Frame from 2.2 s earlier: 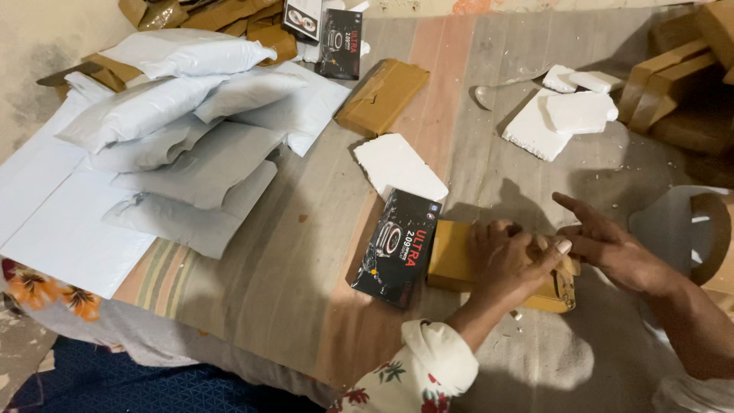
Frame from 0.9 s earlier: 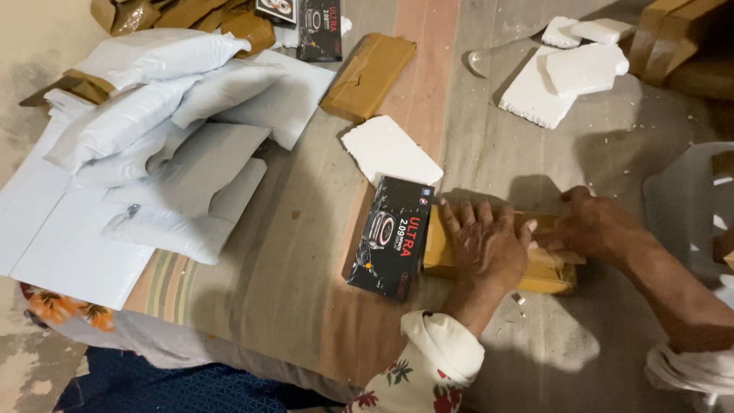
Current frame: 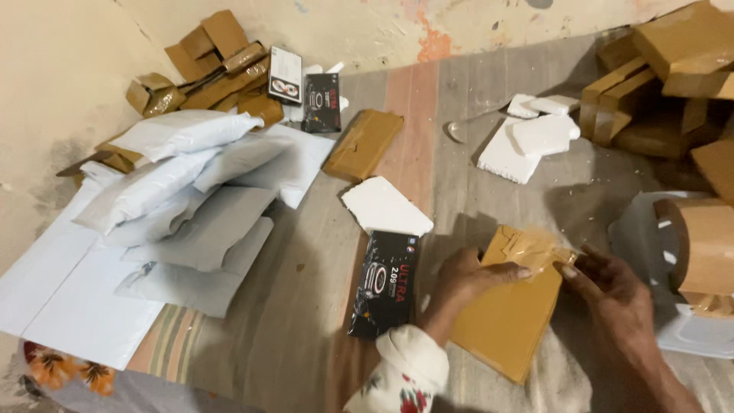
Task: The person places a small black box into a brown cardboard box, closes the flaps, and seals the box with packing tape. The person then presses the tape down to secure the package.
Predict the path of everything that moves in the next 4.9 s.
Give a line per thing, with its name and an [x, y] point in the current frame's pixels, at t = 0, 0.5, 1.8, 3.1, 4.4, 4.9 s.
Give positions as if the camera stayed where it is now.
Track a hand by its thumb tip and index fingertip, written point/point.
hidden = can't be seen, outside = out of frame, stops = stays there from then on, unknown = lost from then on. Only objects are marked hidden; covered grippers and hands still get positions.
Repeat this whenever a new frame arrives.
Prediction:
brown taped cardboard box: [513, 301] [535, 313] [543, 350] [509, 295] [511, 279] [510, 279]
left hand: [525, 278]/[505, 273] [556, 267]/[527, 224] [504, 302]/[529, 308] [500, 265]/[480, 254] [507, 275]/[498, 241] [496, 255]/[479, 246]
right hand: [558, 269]/[570, 255] [566, 252]/[581, 237] [524, 338]/[596, 266] [511, 284]/[532, 264] [512, 275]/[541, 256] [515, 266]/[536, 254]

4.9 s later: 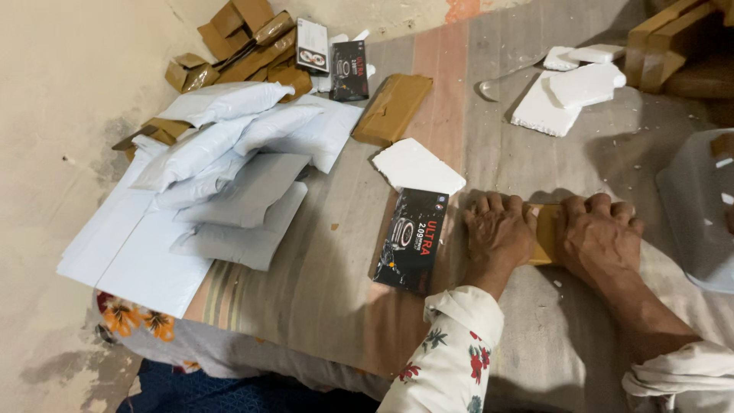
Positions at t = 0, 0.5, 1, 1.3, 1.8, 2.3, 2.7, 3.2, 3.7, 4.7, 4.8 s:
left hand: [533, 209]/[514, 202] [533, 212]/[514, 208] [533, 212]/[514, 208] [532, 211]/[513, 207] [528, 206]/[512, 202] [525, 205]/[514, 203] [529, 208]/[513, 205] [551, 278]/[521, 218] [529, 263]/[528, 218] [518, 214]/[501, 208] [518, 211]/[496, 204]
right hand: [554, 221]/[576, 208] [546, 223]/[575, 211] [543, 223]/[573, 210] [545, 222]/[574, 210] [553, 218]/[574, 208] [552, 220]/[577, 211] [557, 219]/[579, 207] [528, 271]/[539, 216] [568, 254]/[552, 215] [566, 221]/[577, 190] [569, 217]/[588, 191]

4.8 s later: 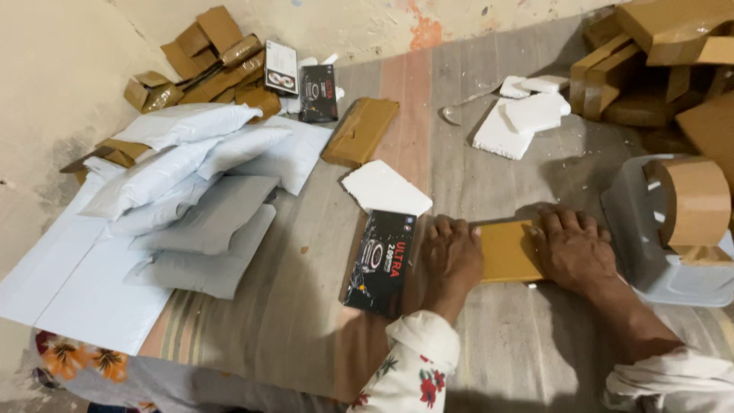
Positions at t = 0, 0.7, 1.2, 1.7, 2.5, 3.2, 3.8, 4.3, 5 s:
brown taped cardboard box: [510, 250] [509, 255] [510, 266] [526, 199] hidden hidden hidden hidden hidden
brown cardboard box with end flap: [360, 131] [360, 131] [360, 131] [360, 131] [360, 131] [381, 115] [393, 89] [497, 269] [486, 289]
small black ULTRA box: [381, 263] [381, 263] [381, 263] [381, 263] [381, 263] [381, 263] [381, 263] [381, 263] [394, 238]
left hand: [482, 230]/[462, 223] [484, 223]/[471, 225] [464, 262]/[445, 245] [440, 257]/[426, 240] [468, 257]/[457, 241] [404, 143]/[379, 112] [382, 126]/[387, 127] [457, 284]/[465, 282] [419, 255]/[375, 212]
right hand: [527, 235]/[542, 211] [514, 291]/[514, 220] [519, 308]/[509, 239] [539, 263]/[551, 189] [481, 221]/[494, 194] [495, 248]/[502, 231] [518, 229]/[517, 223] [534, 214]/[537, 202] [531, 222]/[534, 203]

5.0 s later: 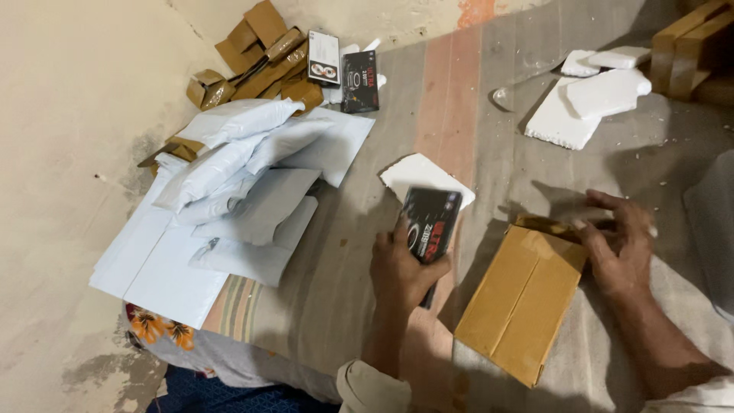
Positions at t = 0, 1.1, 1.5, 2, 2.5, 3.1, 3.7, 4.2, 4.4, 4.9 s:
brown cardboard box with end flap: [522, 301] [483, 271] [496, 263] [574, 256] [563, 264] [545, 260] [548, 262] [534, 262] [527, 259] [525, 246]
small black ULTRA box: [423, 239] [605, 205] [634, 164] [634, 164] [634, 164] [677, 125] [673, 175] [574, 200] [557, 200] [547, 213]
left hand: [449, 258]/[403, 212] [535, 293]/[509, 210] [548, 293]/[508, 195] [590, 270]/[526, 203] [532, 253]/[555, 220] [496, 240]/[522, 214] [533, 200]/[530, 207] [532, 192]/[519, 196] [518, 184]/[506, 177] [511, 199]/[507, 194]
right hand: [582, 225]/[587, 202] [576, 251]/[600, 237] [570, 250]/[579, 231] [636, 211]/[606, 213] [601, 175]/[625, 188] [705, 147]/[692, 134] [670, 208]/[690, 195] [577, 236]/[628, 176] [560, 250]/[642, 156] [558, 247]/[588, 206]

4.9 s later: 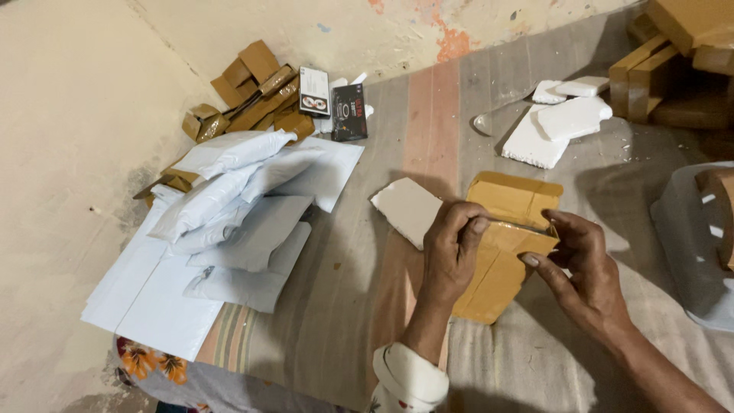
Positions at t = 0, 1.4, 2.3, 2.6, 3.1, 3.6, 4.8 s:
brown cardboard box with end flap: [500, 259] [531, 275] [524, 270] [532, 265] [532, 250] [536, 252] [526, 257]
roll of brown packing tape: [719, 218] [719, 218] [719, 218] [719, 218] [719, 218] [719, 218] outside
left hand: [484, 217]/[481, 212] [505, 236]/[503, 201] [555, 273]/[499, 212] [528, 296]/[461, 257] [495, 244]/[477, 225] [584, 283]/[591, 214] outside
right hand: [532, 260]/[555, 221] [571, 239]/[564, 220] [562, 244]/[552, 220] [603, 253]/[619, 253] [590, 269]/[616, 245] [602, 284]/[638, 242] outside

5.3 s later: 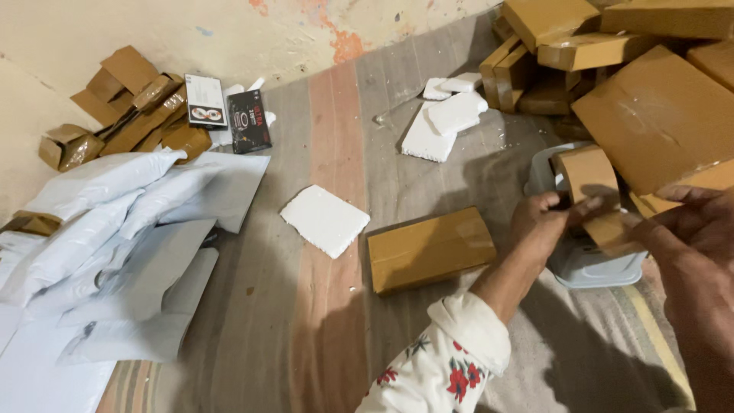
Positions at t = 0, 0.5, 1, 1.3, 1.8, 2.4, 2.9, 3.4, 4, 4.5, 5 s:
strip of brown packing tape: [615, 235] [619, 284] [621, 274] [624, 270] [628, 293] [622, 295] [625, 296] [621, 325] [472, 242] [471, 243] [480, 239]
left hand: [596, 203]/[584, 212] [603, 208]/[590, 201] [597, 203]/[584, 205] [597, 205]/[588, 205] [607, 215]/[599, 210] [639, 269]/[628, 283] [637, 262]/[632, 266] [617, 299]/[613, 304] [454, 239]/[457, 249] [457, 241]/[447, 232] [470, 253]/[428, 204]
right hand: [635, 228]/[635, 215] [632, 261]/[628, 269] [646, 262]/[645, 273] [647, 261]/[647, 278] [642, 284]/[650, 287] [647, 302]/[631, 311] [642, 315]/[629, 323] [630, 333]/[636, 320] [492, 233]/[507, 196] [491, 233]/[503, 191] [511, 270]/[535, 242]

